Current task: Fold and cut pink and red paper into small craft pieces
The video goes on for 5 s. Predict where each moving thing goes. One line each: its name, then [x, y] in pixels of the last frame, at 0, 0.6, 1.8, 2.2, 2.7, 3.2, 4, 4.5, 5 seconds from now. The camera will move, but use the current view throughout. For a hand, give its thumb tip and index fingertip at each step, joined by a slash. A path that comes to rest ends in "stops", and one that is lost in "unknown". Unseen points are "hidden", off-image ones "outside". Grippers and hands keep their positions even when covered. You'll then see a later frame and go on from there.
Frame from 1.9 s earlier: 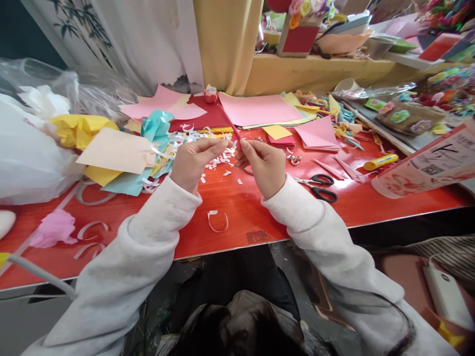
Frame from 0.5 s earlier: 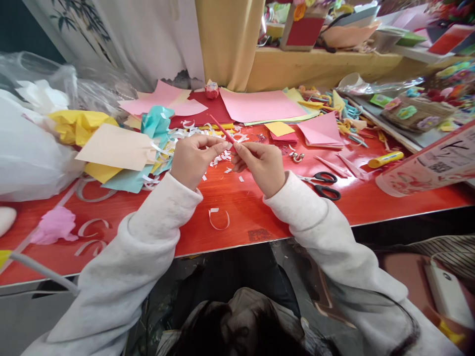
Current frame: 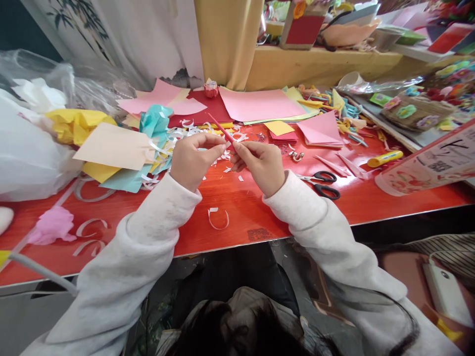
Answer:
right hand: [236, 141]/[231, 158] [236, 141]/[230, 157] [236, 141]/[229, 158] [235, 142]/[230, 159] [235, 142]/[230, 159] [234, 143]/[229, 158] [232, 146]/[230, 159] [230, 151]/[229, 160] [231, 150]/[231, 163]

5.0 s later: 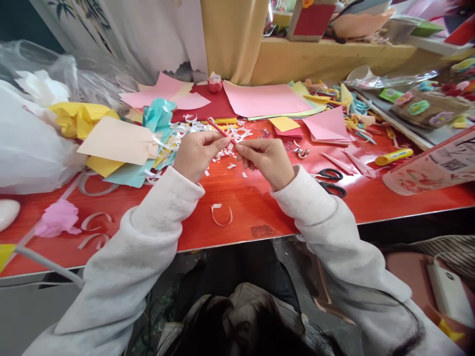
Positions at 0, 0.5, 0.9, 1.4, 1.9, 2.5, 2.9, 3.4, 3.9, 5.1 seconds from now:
right hand: [235, 145]/[235, 158] [237, 138]/[235, 154] [240, 136]/[236, 150] [241, 137]/[238, 150] [243, 136]/[238, 150] [242, 136]/[236, 148] [240, 140]/[238, 153] [234, 143]/[234, 158] [236, 144]/[235, 155] [240, 140]/[240, 156]

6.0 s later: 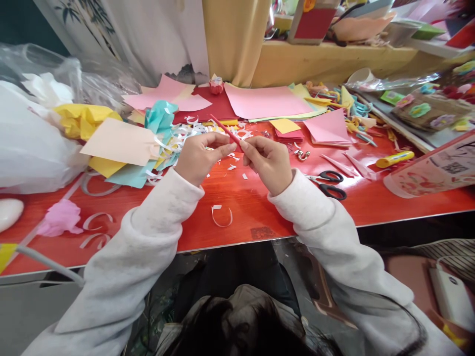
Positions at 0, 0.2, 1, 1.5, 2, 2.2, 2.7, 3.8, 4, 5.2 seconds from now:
thin red rolled paper stick: [237, 141] [237, 144] [232, 146] [232, 148] [229, 149] [230, 148] [229, 149] [234, 145] [234, 143] [238, 141]
left hand: [238, 147]/[235, 146] [236, 148]/[233, 148] [233, 151]/[231, 151] [234, 157]/[231, 156] [226, 155]/[226, 158] [226, 155]/[228, 158] [230, 154]/[229, 155] [221, 147]/[221, 149] [225, 148]/[225, 149] [220, 155]/[217, 159]
right hand: [242, 142]/[240, 154] [240, 144]/[238, 156] [237, 148]/[236, 158] [236, 149]/[237, 160] [234, 151]/[236, 163] [236, 151]/[236, 162] [235, 151]/[236, 162] [240, 147]/[238, 157] [241, 146]/[239, 157] [242, 143]/[242, 155]

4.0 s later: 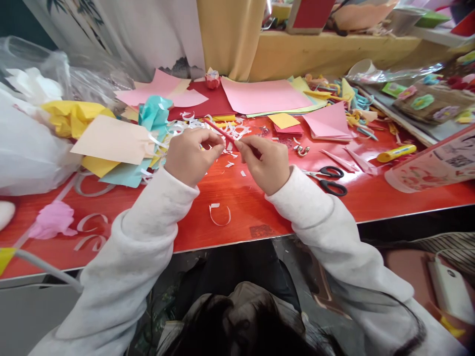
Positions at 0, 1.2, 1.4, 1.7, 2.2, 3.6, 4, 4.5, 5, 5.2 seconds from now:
thin red rolled paper stick: [232, 139] [235, 137] [233, 141] [228, 147] [225, 161] [224, 165] [224, 167] [227, 153] [234, 154] [232, 153]
left hand: [221, 145]/[222, 146] [217, 152]/[214, 157] [209, 161]/[205, 164] [185, 140]/[191, 135] [228, 158]/[223, 169] [226, 166]/[219, 171] [227, 171]/[226, 171] [230, 164]/[221, 162] [241, 167]/[225, 169] [241, 163]/[222, 167]
right hand: [238, 142]/[237, 154] [240, 140]/[240, 152] [237, 141]/[240, 157] [232, 148]/[239, 164] [226, 163]/[236, 173] [230, 162]/[229, 164] [231, 163]/[230, 164] [238, 144]/[239, 128] [235, 140]/[243, 154] [231, 143]/[237, 155]

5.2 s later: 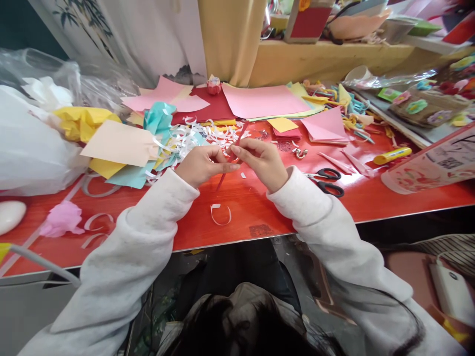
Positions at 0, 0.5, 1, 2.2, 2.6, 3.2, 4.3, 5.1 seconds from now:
thin red rolled paper stick: [232, 155] [229, 163] [239, 174] [380, 313] outside [389, 237] [295, 198] [287, 197]
pink folded paper cone: [336, 163] [336, 163] [336, 163] [336, 163] [336, 163] [309, 190] [261, 155] [262, 156]
left hand: [241, 164]/[223, 169] [232, 141]/[221, 150] [226, 145]/[225, 153] [293, 142]/[282, 148] [351, 168]/[343, 159] [338, 193]/[329, 186] [263, 135]/[259, 138] [265, 139]/[263, 144]
right hand: [232, 146]/[237, 157] [224, 160]/[225, 171] [225, 160]/[228, 174] [350, 268]/[344, 278] [442, 271]/[437, 275] [370, 204]/[357, 204] [287, 170]/[287, 150] [276, 173]/[274, 160]

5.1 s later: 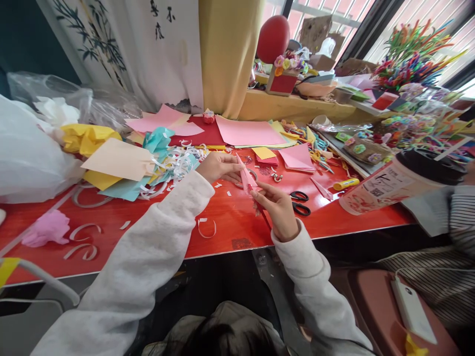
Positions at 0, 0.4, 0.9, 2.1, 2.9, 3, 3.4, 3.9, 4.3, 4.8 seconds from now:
thin red rolled paper stick: [263, 213] [262, 213] [263, 214] [267, 210] [267, 210] [265, 210] [262, 213] [260, 220] [268, 198] [264, 211]
pink folded paper cone: [246, 178] [247, 178] [247, 178] [256, 171] [258, 171] [257, 170] [254, 169] [259, 174] [267, 169] [267, 167]
left hand: [246, 167]/[245, 170] [246, 168]/[245, 171] [246, 168]/[245, 170] [261, 177]/[253, 184] [266, 178]/[256, 181] [265, 179]/[255, 182] [263, 180]/[255, 182] [262, 186]/[257, 193] [266, 186]/[264, 193] [267, 197]/[267, 198]
right hand: [254, 193]/[253, 183] [254, 193]/[252, 186] [253, 192]/[252, 194] [259, 187]/[259, 191] [262, 184]/[261, 188] [261, 184]/[260, 187] [265, 182]/[258, 182] [269, 165]/[254, 165] [275, 160]/[263, 157] [274, 158]/[262, 154]

